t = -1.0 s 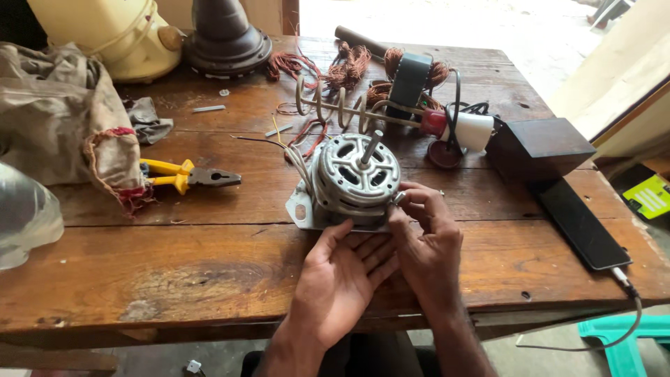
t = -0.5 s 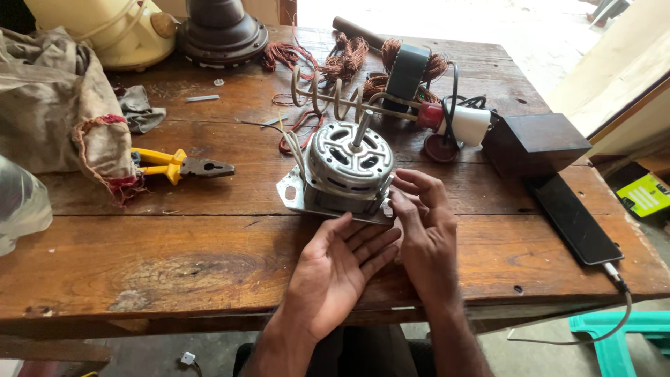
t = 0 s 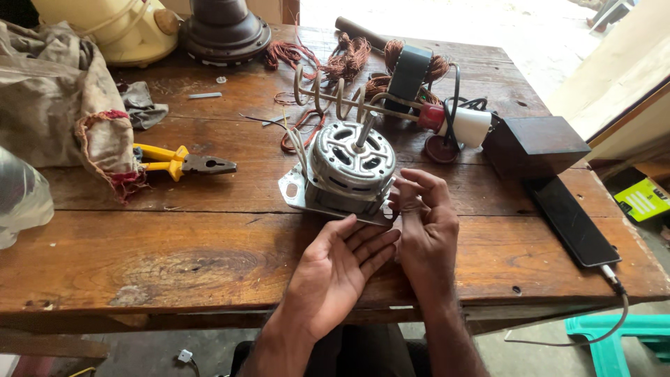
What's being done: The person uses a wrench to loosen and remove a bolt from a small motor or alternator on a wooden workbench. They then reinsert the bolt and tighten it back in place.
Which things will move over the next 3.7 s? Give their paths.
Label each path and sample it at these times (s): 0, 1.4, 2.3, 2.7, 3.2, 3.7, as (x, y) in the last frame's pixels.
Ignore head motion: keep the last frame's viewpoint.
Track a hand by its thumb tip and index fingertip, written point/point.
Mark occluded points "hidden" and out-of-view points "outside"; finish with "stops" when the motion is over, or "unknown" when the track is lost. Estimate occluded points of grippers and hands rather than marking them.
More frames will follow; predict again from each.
right hand: (401, 190)/(404, 175) (407, 189)/(412, 168) (396, 189)/(420, 161) (392, 190)/(414, 163) (401, 186)/(415, 166) (396, 189)/(400, 172)

